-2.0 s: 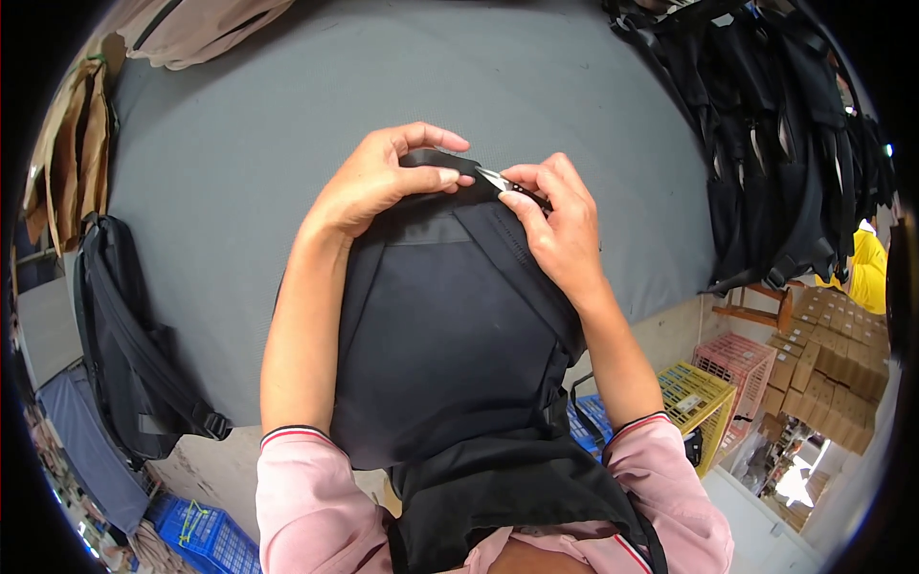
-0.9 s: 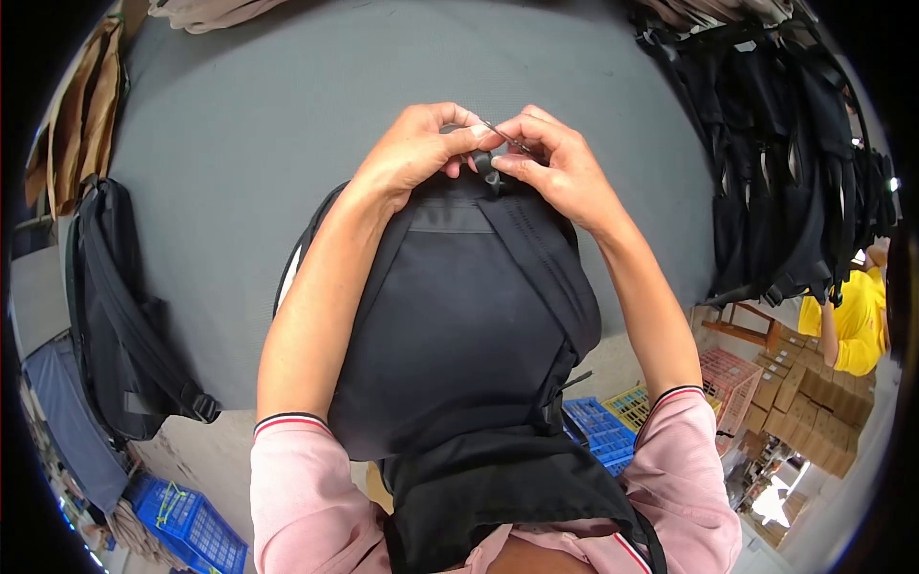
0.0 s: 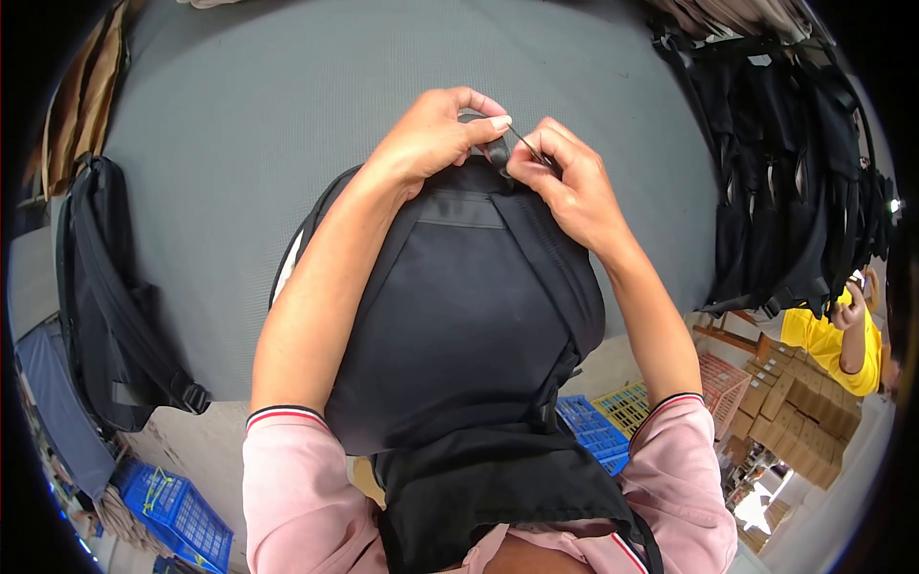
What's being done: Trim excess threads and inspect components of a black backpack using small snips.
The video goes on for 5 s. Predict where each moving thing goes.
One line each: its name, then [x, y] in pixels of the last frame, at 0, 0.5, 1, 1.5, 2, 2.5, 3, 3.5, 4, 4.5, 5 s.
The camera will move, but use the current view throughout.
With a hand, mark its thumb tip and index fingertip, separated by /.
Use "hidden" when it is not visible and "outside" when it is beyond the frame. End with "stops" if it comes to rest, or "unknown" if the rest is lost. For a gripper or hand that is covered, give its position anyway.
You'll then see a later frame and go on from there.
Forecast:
black backpack: [448, 301] [445, 299] [447, 297] [447, 296] [448, 294] [436, 301] [431, 298] [428, 301] stops
small thread snips with orange cord: [537, 152] [554, 178] [547, 170] [553, 171] [560, 131] [467, 109] [494, 132] [467, 144] [471, 140] [478, 137] [487, 127]
left hand: [510, 126]/[500, 123] [514, 124]/[503, 116] [515, 124]/[502, 112] [513, 125]/[500, 114] [382, 105]/[391, 97] [434, 154]/[424, 137] [425, 155]/[431, 141] [427, 157]/[435, 143] [428, 154]/[440, 144] [429, 154]/[438, 139] [401, 157]/[415, 116]
right hand: [513, 165]/[518, 163] [553, 189]/[555, 163] [549, 179]/[549, 159] [554, 178]/[551, 160] [528, 136]/[527, 97] [477, 112]/[471, 105] [488, 145]/[489, 115] [477, 151]/[470, 133] [480, 148]/[475, 128] [481, 144]/[479, 124] [454, 138]/[467, 125]

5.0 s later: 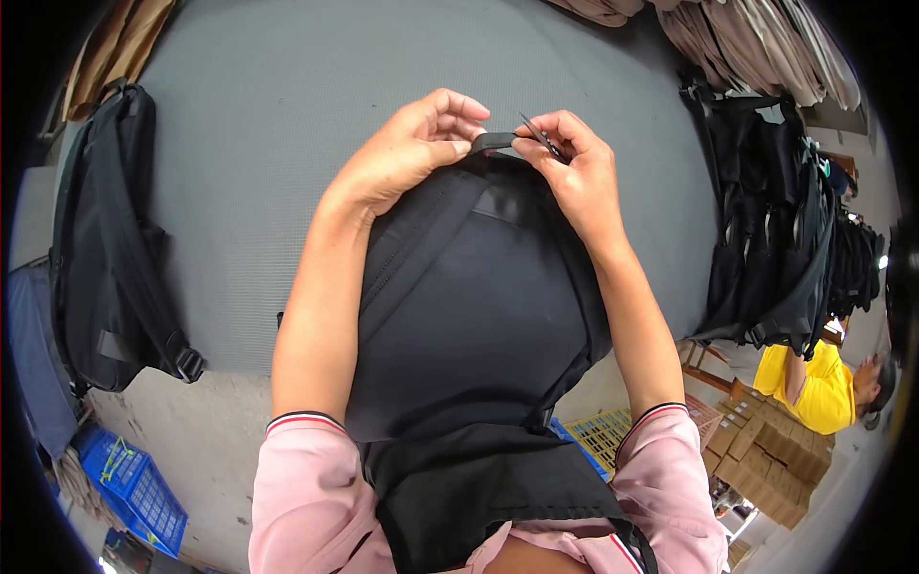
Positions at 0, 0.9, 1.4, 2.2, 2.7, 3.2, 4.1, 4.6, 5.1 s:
black backpack: [471, 290] [466, 298] [469, 308] [533, 433] [509, 404] [521, 386] [523, 383] [515, 375] [514, 378]
small thread snips with orange cord: [546, 141] [616, 208] [564, 193] [527, 237] [509, 215] [495, 224] [541, 282] [529, 274] [519, 275]
left hand: [467, 151]/[484, 117] [378, 117]/[376, 98] [457, 196]/[417, 188] [500, 389]/[482, 389] [487, 333]/[485, 274] [478, 299]/[511, 284] [480, 251]/[490, 256] [475, 250]/[485, 255] [479, 262]/[485, 264]
right hand: [515, 145]/[527, 135] [599, 205]/[613, 189] [533, 186]/[536, 165] [513, 268]/[509, 245] [486, 255]/[484, 239] [476, 251]/[475, 261] [549, 298]/[562, 281] [529, 285]/[545, 269] [522, 294]/[538, 272]

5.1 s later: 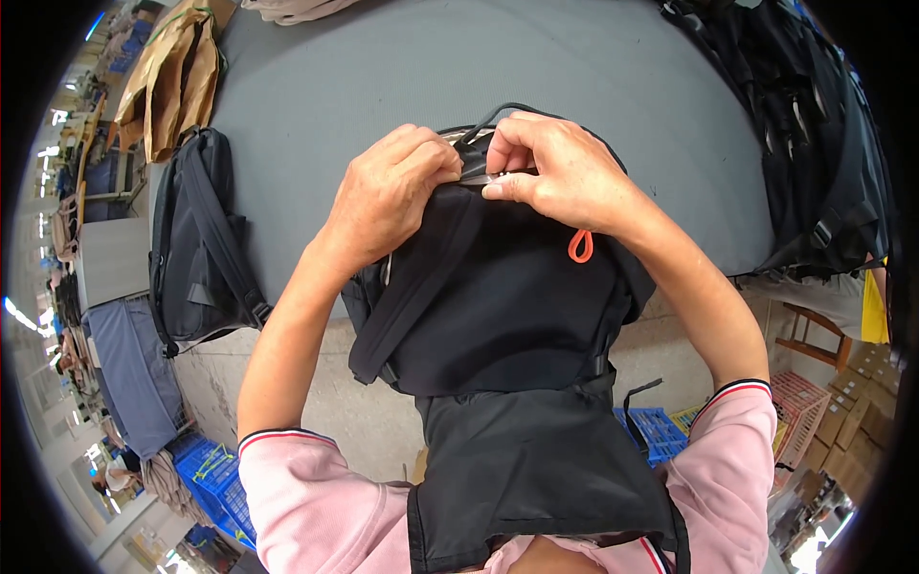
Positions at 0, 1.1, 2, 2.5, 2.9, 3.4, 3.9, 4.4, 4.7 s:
black backpack: [494, 267] [484, 263] [488, 266] [487, 262] [496, 254] [508, 242] [507, 240] [500, 236] [495, 234]
small thread snips with orange cord: [487, 178] [490, 167] [483, 172] [544, 173] [649, 174] [620, 195] [598, 197] [601, 202] [596, 194]
left hand: [445, 171]/[443, 168] [443, 161]/[439, 158] [441, 162]/[444, 161] [378, 129]/[394, 128] [436, 189]/[404, 147] [426, 168]/[401, 97] [517, 167]/[523, 117] [547, 173]/[524, 130] [547, 175]/[520, 122]
right hand: [491, 191]/[509, 175] [494, 179]/[513, 166] [491, 185]/[507, 174] [517, 192]/[530, 165] [623, 170]/[633, 168] [586, 199]/[591, 168] [569, 201]/[572, 167] [571, 205]/[575, 173] [574, 199]/[586, 161]

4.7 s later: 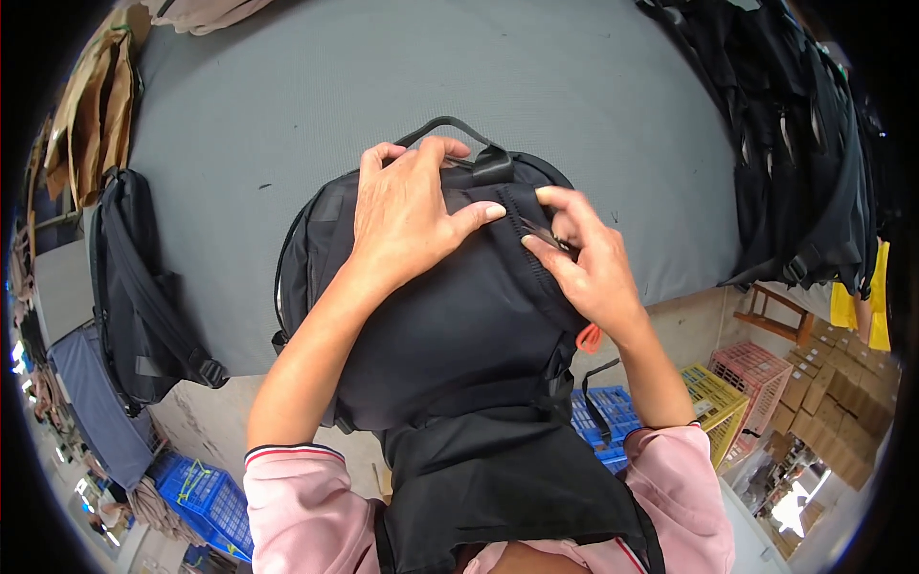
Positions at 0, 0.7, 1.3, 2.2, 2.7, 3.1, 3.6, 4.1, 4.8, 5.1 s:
black backpack: [435, 290] [437, 289] [447, 304] [453, 324] [449, 314] [446, 308] [442, 308] stops
small thread snips with orange cord: [551, 238] [531, 182] [548, 198] [535, 229] [587, 217] [553, 246] [544, 220] [544, 181] [537, 226] [537, 228]
left hand: [494, 216]/[461, 148] [503, 221]/[479, 152] [477, 235]/[495, 167] [478, 243]/[498, 192] [478, 231]/[487, 172] [467, 214]/[474, 183] [475, 242]/[467, 226] [481, 251]/[487, 223] unknown
right hand: [525, 245]/[541, 196] [525, 193]/[538, 172] [545, 212]/[555, 189] [546, 241]/[557, 227] [551, 233]/[562, 187] [518, 252]/[528, 207] [540, 213]/[529, 198] [521, 201]/[527, 187] [538, 244]/[546, 224] [538, 240]/[546, 221]

